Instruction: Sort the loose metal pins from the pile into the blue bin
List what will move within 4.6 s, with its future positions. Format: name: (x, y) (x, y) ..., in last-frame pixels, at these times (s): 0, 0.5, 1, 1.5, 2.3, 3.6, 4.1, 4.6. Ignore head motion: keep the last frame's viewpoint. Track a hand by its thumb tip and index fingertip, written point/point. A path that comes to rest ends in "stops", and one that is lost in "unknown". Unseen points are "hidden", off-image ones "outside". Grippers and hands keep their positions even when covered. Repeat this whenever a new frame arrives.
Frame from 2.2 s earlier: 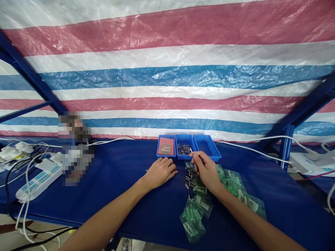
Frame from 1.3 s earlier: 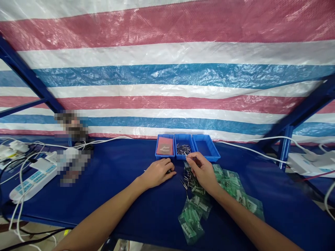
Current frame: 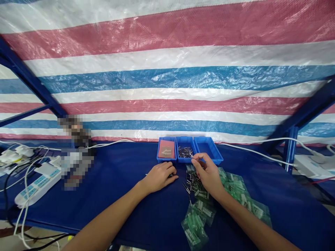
right hand: (192, 159)/(194, 160) (194, 158)/(190, 160) (194, 159)/(190, 161) (191, 162)/(191, 164) (189, 162)/(190, 165) (187, 163)/(189, 163) (194, 156)/(193, 160) (183, 172)/(181, 175)

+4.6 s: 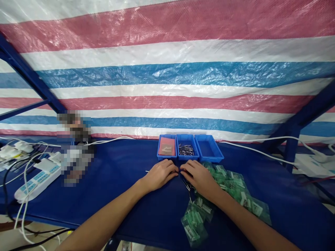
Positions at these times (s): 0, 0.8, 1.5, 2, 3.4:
small metal pin: hidden hidden (180, 164) (182, 162) (190, 152)
left hand: (178, 174)/(178, 174) (177, 174)/(176, 174) (178, 175)/(176, 173) (178, 190)/(176, 173) (177, 178)/(176, 173)
right hand: (183, 169)/(181, 172) (183, 172)/(183, 176) (186, 167)/(186, 171) (189, 166)/(189, 170) (195, 157)/(190, 152)

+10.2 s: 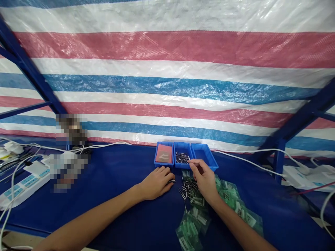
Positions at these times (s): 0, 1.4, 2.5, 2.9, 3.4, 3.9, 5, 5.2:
small metal pin: (189, 159) (189, 159) (185, 164) (183, 165) (184, 163) (180, 167) (173, 179) (174, 178)
right hand: (191, 162)/(189, 162) (190, 162)/(191, 162) (184, 165)/(187, 167) (184, 167)/(187, 169) (185, 165)/(183, 168) (183, 168)/(184, 171) (176, 180)/(177, 180) (176, 181)/(178, 183)

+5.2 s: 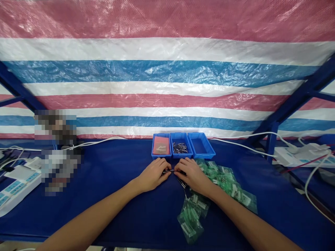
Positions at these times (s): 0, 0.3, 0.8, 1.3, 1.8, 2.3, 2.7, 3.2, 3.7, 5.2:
small metal pin: (173, 170) (174, 164) (183, 155) (183, 152) (181, 156) (185, 152) (180, 157) (185, 151) (172, 171) (176, 167)
right hand: (175, 172)/(177, 174) (181, 163)/(181, 167) (184, 157)/(188, 158) (186, 154)/(182, 153) (183, 158)/(183, 158) (186, 155)/(184, 155) (180, 160)/(184, 161) (187, 152)/(185, 154) (175, 171)/(176, 174) (181, 167)/(181, 170)

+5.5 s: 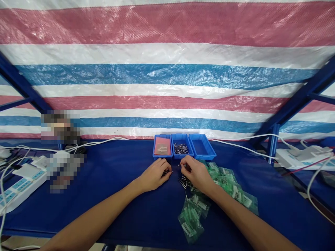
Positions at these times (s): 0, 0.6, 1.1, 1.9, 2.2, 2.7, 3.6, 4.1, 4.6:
small metal pin: (179, 165) (180, 166) hidden hidden hidden (183, 159) (180, 157) (185, 153) (185, 153)
right hand: (183, 165)/(183, 167) (183, 165)/(182, 170) (182, 165)/(182, 170) (182, 166)/(181, 170) (181, 165)/(182, 169) (183, 158)/(188, 159) (183, 159)/(184, 161) (186, 154)/(185, 156) (188, 152)/(185, 155)

